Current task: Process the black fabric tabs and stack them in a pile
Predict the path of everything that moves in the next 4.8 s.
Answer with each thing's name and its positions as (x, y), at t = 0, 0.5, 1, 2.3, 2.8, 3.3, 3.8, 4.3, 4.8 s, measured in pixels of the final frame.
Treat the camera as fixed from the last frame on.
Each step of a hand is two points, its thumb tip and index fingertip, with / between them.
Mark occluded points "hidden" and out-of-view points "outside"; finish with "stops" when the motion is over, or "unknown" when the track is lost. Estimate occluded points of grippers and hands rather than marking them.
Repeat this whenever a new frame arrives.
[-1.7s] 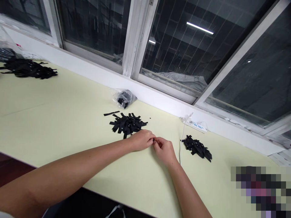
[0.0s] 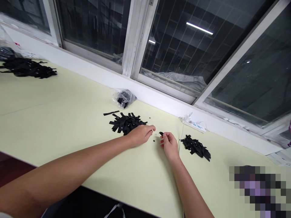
black fabric tab: (161, 134) (159, 133) (158, 135) (155, 135) (155, 134) (156, 135) (155, 134) (153, 133) (153, 130)
right hand: (164, 133)/(162, 136) (163, 134)/(161, 136) (162, 135)/(160, 135) (158, 137)/(157, 134) (157, 137)/(157, 134) (156, 137)/(157, 134) (156, 136)/(155, 136) (156, 136)/(156, 137) (157, 141)/(154, 140)

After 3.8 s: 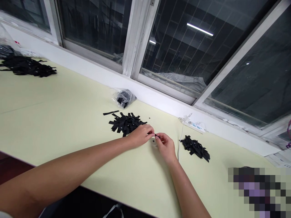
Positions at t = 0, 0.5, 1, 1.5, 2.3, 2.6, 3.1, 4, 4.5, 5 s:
left hand: (154, 134)/(153, 136) (154, 134)/(156, 134) (151, 130)/(153, 132) (151, 130)/(152, 131) (151, 130)/(152, 132) (157, 140)/(159, 141) (156, 137)/(158, 139) (156, 136)/(156, 139) (156, 137)/(155, 137) (155, 137)/(153, 138)
right hand: (156, 136)/(155, 136) (156, 136)/(155, 137) (157, 141)/(153, 140) (158, 139)/(156, 139) (156, 141)/(155, 141) (161, 133)/(165, 133) (159, 135)/(162, 137) (158, 135)/(161, 136) (156, 137)/(160, 135) (156, 138)/(160, 136)

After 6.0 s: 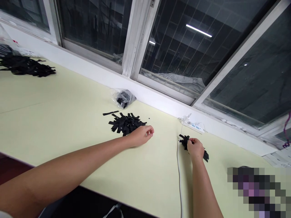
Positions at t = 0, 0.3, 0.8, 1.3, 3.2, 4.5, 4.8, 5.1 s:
left hand: (152, 134)/(153, 135) (151, 134)/(152, 135) (151, 134)/(151, 135) (151, 135)/(151, 137) (147, 131)/(148, 132) (132, 119)/(133, 121) (137, 117)/(136, 119) (141, 117)/(141, 118)
right hand: (190, 142)/(189, 140) (191, 145)/(189, 144) (203, 142)/(205, 142) (183, 140)/(186, 138) unknown

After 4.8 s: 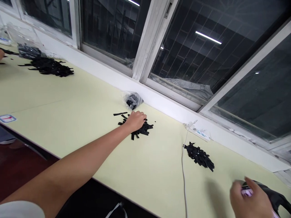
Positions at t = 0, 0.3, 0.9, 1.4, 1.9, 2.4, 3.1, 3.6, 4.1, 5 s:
black fabric tab: hidden (147, 118) (171, 136) (201, 161) (234, 188) (196, 154) (158, 136) (160, 136) (159, 141) (160, 142)
left hand: (145, 119)/(144, 121) (149, 119)/(149, 120) (150, 122)/(149, 122) (148, 121)/(149, 116) (148, 123)/(150, 119) (158, 133)/(160, 132) (157, 140)/(159, 142) (158, 140)/(161, 142) (155, 142)/(159, 147) (157, 142)/(159, 147)
right hand: (229, 173)/(236, 169) (172, 135)/(172, 132) (173, 135)/(171, 135) unknown

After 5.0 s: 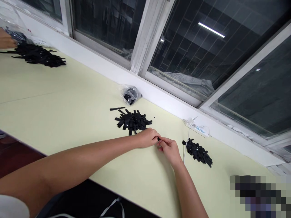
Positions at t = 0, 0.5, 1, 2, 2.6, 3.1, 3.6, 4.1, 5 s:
black fabric tab: (159, 139) (162, 141) (168, 138) (167, 139) (165, 139) (163, 141) (164, 144) (163, 143) (161, 141)
left hand: (156, 139)/(158, 144) (157, 139)/(157, 143) (158, 145)/(155, 147) (159, 136)/(156, 141) (157, 145)/(157, 147) (158, 147)/(155, 149) (158, 147)/(155, 148) (158, 147)/(154, 149) (157, 145)/(155, 145)
right hand: (160, 141)/(156, 139) (166, 143)/(162, 144) (173, 140)/(169, 141) (171, 141)/(168, 142) (170, 142)/(166, 143) (167, 142)/(165, 145) (167, 140)/(166, 141) (168, 139)/(167, 140) (163, 138)/(162, 141)

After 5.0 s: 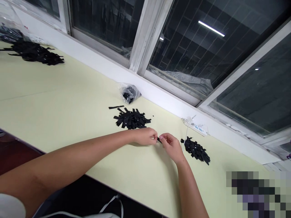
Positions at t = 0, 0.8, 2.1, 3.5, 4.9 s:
left hand: (155, 143)/(153, 143) (158, 137)/(159, 138) (157, 138)/(160, 141) (155, 140)/(157, 140) (157, 139)/(157, 139)

